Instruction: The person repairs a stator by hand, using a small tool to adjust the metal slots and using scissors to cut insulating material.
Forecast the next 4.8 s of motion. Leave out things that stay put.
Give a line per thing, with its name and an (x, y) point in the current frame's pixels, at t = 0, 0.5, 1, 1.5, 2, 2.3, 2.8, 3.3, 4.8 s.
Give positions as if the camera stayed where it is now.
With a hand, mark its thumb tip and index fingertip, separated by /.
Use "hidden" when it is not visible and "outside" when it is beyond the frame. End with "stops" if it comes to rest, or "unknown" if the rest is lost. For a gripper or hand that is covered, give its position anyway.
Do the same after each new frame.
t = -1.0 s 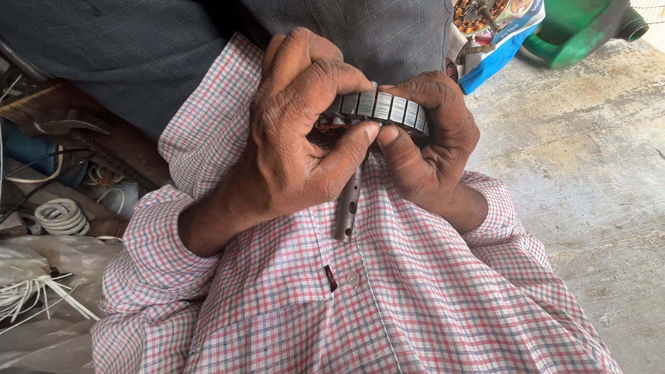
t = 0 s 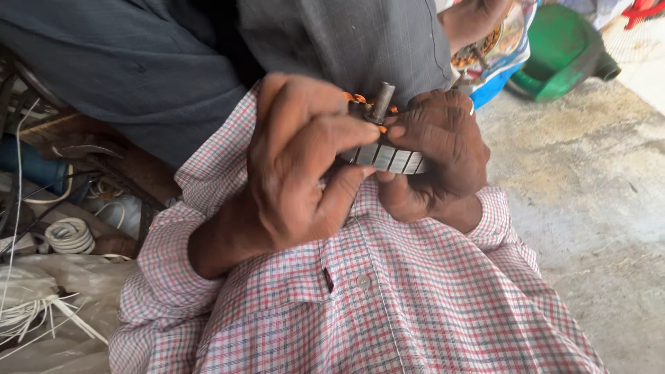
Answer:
metal stator with copper windings and shaft: (376, 154) (374, 134) (372, 153) (366, 147) (371, 146) (376, 140) (369, 128) (359, 145) (364, 145)
left hand: (368, 162)/(368, 130) (370, 134)/(368, 103) (356, 164)/(351, 124) (352, 156)/(354, 123) (362, 149)/(360, 113) (372, 149)/(359, 118) (345, 129)/(349, 80) (359, 138)/(353, 94) (321, 140)/(343, 108)
right hand: (384, 165)/(404, 131) (390, 148)/(409, 106) (379, 167)/(391, 120) (386, 173)/(387, 122) (377, 162)/(387, 127) (380, 162)/(391, 126) (399, 136)/(403, 102) (387, 115)/(394, 72) (397, 126)/(400, 116)

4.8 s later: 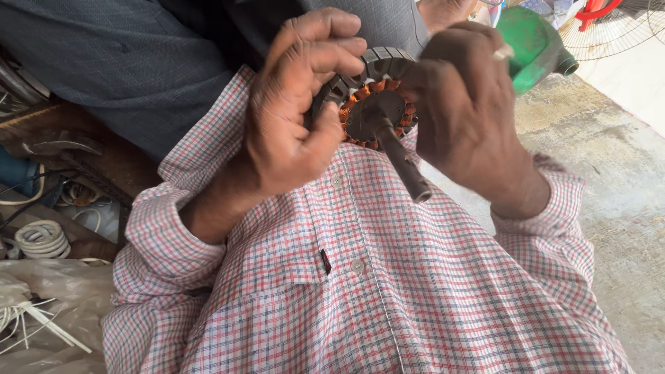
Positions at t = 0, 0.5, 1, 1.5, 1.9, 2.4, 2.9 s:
metal stator with copper windings and shaft: (372, 106) (381, 100) (378, 104) (379, 103) (395, 127) (389, 133) (397, 124)
left hand: (329, 105)/(353, 65) (360, 99)/(375, 66) (358, 98)/(370, 69) (381, 83)/(380, 62) (384, 104)/(390, 84) (387, 108)/(392, 95) (396, 108)/(396, 96)
right hand: (401, 89)/(406, 73) (372, 102)/(391, 66) (394, 80)/(407, 66) (409, 66)/(394, 50) (393, 111)/(407, 69) (410, 115)/(413, 79) (406, 100)/(407, 61)

